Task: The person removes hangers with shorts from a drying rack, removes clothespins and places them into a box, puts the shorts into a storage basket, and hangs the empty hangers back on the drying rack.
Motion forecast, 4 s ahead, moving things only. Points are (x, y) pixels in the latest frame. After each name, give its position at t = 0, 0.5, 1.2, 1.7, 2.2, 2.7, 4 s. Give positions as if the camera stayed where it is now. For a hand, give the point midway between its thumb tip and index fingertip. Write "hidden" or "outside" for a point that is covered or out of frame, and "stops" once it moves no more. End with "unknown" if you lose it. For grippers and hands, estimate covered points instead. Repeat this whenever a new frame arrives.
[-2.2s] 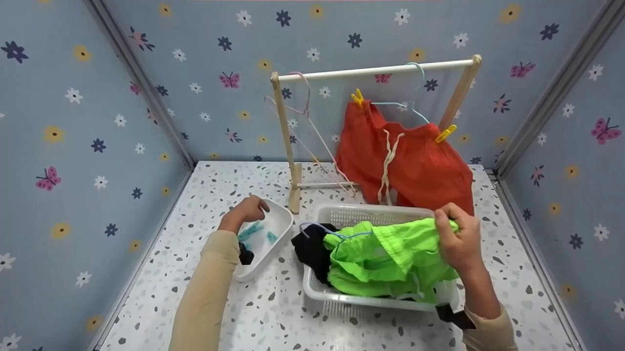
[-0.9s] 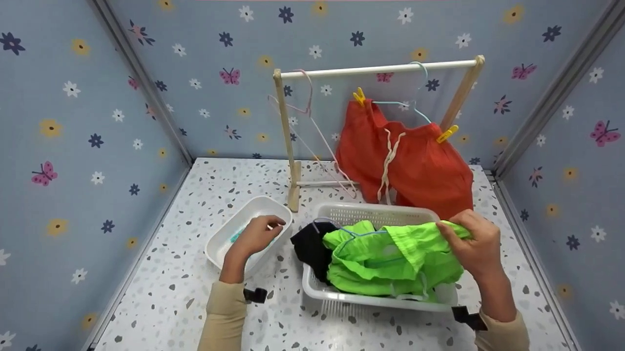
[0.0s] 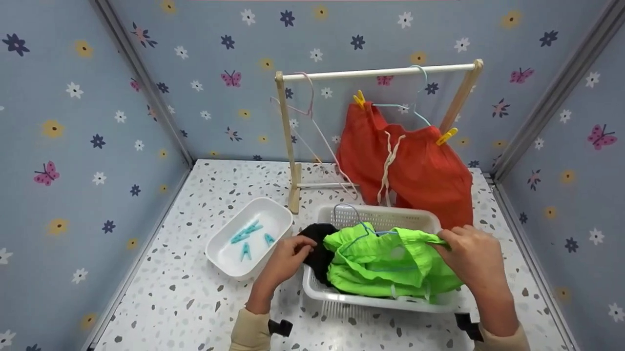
neon green shorts: (391, 260) (390, 261) (383, 248) (379, 251) (367, 251) (360, 253) (359, 259)
blue wire hanger: (376, 235) (377, 240) (385, 220) (377, 225) (367, 227) (358, 230) (355, 237)
left hand: (307, 241) (314, 233) (306, 212) (313, 215) (319, 214) (320, 214) (313, 221)
right hand: (427, 238) (442, 234) (453, 224) (434, 226) (411, 228) (395, 227) (399, 238)

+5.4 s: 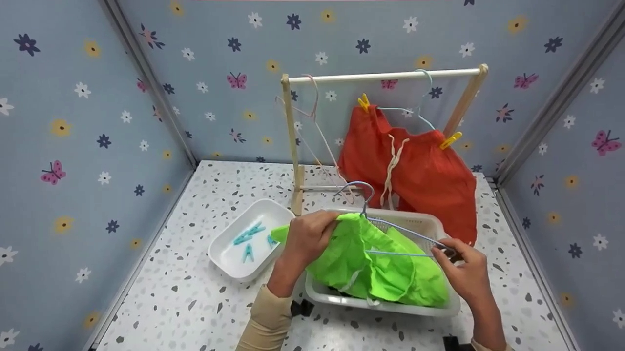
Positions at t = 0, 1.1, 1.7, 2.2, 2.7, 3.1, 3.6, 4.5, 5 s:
neon green shorts: (369, 260) (391, 268) stops
blue wire hanger: (377, 234) (441, 256) (438, 258) (438, 257) (439, 257) (440, 259) (448, 263) (461, 263) (461, 262)
left hand: (334, 213) (396, 233) (381, 232) (360, 229) (349, 225) (339, 234) (337, 231) (335, 235) (337, 239)
right hand: (427, 244) (422, 237) (429, 240) (430, 240) (430, 241) (432, 242) (442, 244) (466, 243) (467, 244)

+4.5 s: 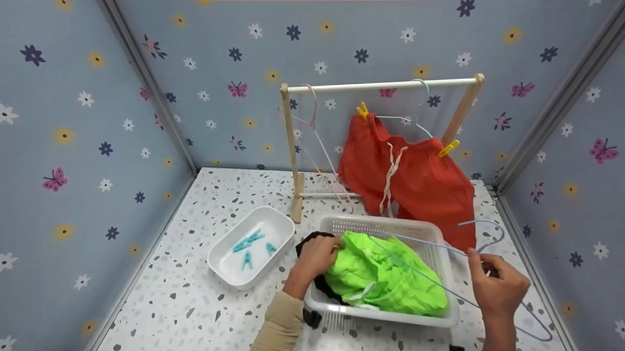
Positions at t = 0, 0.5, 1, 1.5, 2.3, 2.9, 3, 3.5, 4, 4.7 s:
neon green shorts: (385, 276) (386, 276) (385, 275) (371, 258) stops
blue wire hanger: (459, 271) (459, 271) (454, 273) (453, 266) (424, 230) (407, 213) (403, 209) (390, 193) (371, 173) (352, 150)
left hand: (334, 243) (335, 246) (332, 240) (304, 205) (271, 132) (279, 128) (280, 126) (286, 120) stops
right hand: (464, 251) (465, 252) (461, 251) (454, 246) (425, 212) (407, 198) (403, 195) (391, 180) (374, 158) (347, 132)

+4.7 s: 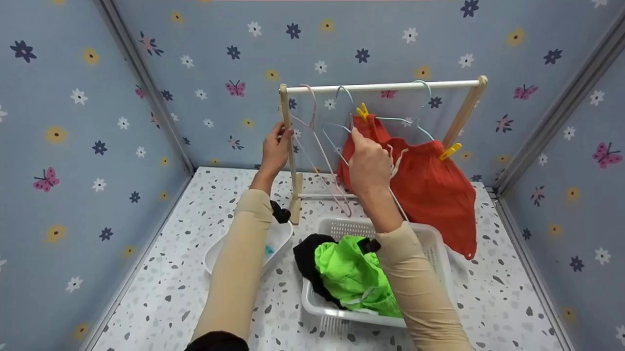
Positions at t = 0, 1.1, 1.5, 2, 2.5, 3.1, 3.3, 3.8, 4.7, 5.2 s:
blue wire hanger: (352, 152) (346, 131) (341, 146) (340, 149) (347, 147) (342, 154) (338, 149) stops
red drawstring shorts: (412, 182) (412, 182) (412, 182) (412, 182) (412, 182) (412, 182) (412, 182) (412, 182) (400, 178) (413, 179)
yellow clothespin: (450, 151) (450, 151) (450, 151) (450, 151) (450, 151) (450, 151) (450, 151) (450, 151) (449, 151) (470, 144)
right hand: (347, 135) (341, 113) (338, 126) (337, 136) (345, 160) (380, 190) (406, 191) (461, 162) (431, 154) (453, 149)

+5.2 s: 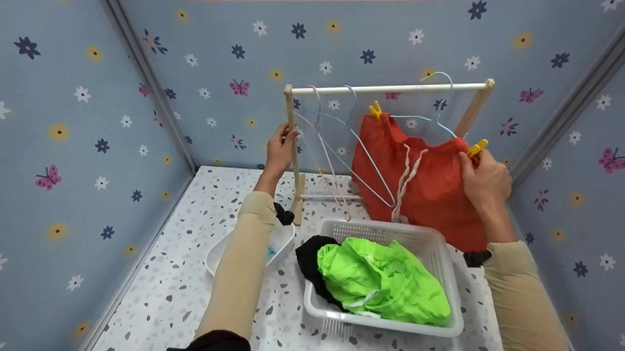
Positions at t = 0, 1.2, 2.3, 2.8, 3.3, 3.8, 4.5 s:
red drawstring shorts: (420, 182) (444, 222) (416, 253) (408, 268) (403, 276) (401, 278) (396, 282)
mint green hanger: (433, 122) (464, 137) (427, 191) (421, 208) (413, 215) (408, 222) (400, 232)
yellow clothespin: (376, 110) (362, 131) (326, 196) (319, 216) (319, 225) (321, 231) (322, 239)
yellow clothespin: (477, 148) (552, 166) (508, 205) (496, 219) (481, 225) (471, 230) (461, 240)
left hand: (289, 124) (290, 123) (264, 150) (256, 202) (281, 226) (294, 230) (304, 232)
right hand: (459, 152) (519, 171) (481, 211) (471, 223) (459, 231) (454, 237) (444, 248)

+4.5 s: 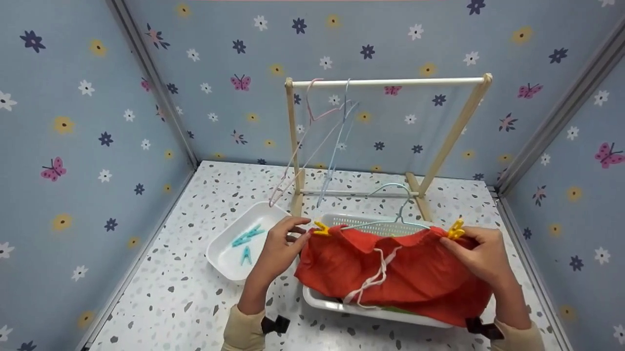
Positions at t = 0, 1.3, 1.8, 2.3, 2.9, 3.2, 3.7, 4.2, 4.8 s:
mint green hanger: (396, 222) (387, 232) (387, 229) (389, 228) (393, 225) stops
yellow clothespin: (320, 229) (321, 238) (320, 238) (318, 237) (308, 235) (295, 233) (268, 231) (259, 234) (245, 230)
yellow clothespin: (456, 230) (445, 238) stops
left hand: (304, 223) (312, 234) (310, 234) (306, 233) (292, 232) (279, 230) (260, 228) (251, 229) (240, 223)
right hand: (441, 239) (432, 247) (430, 245) (430, 244) (434, 244) stops

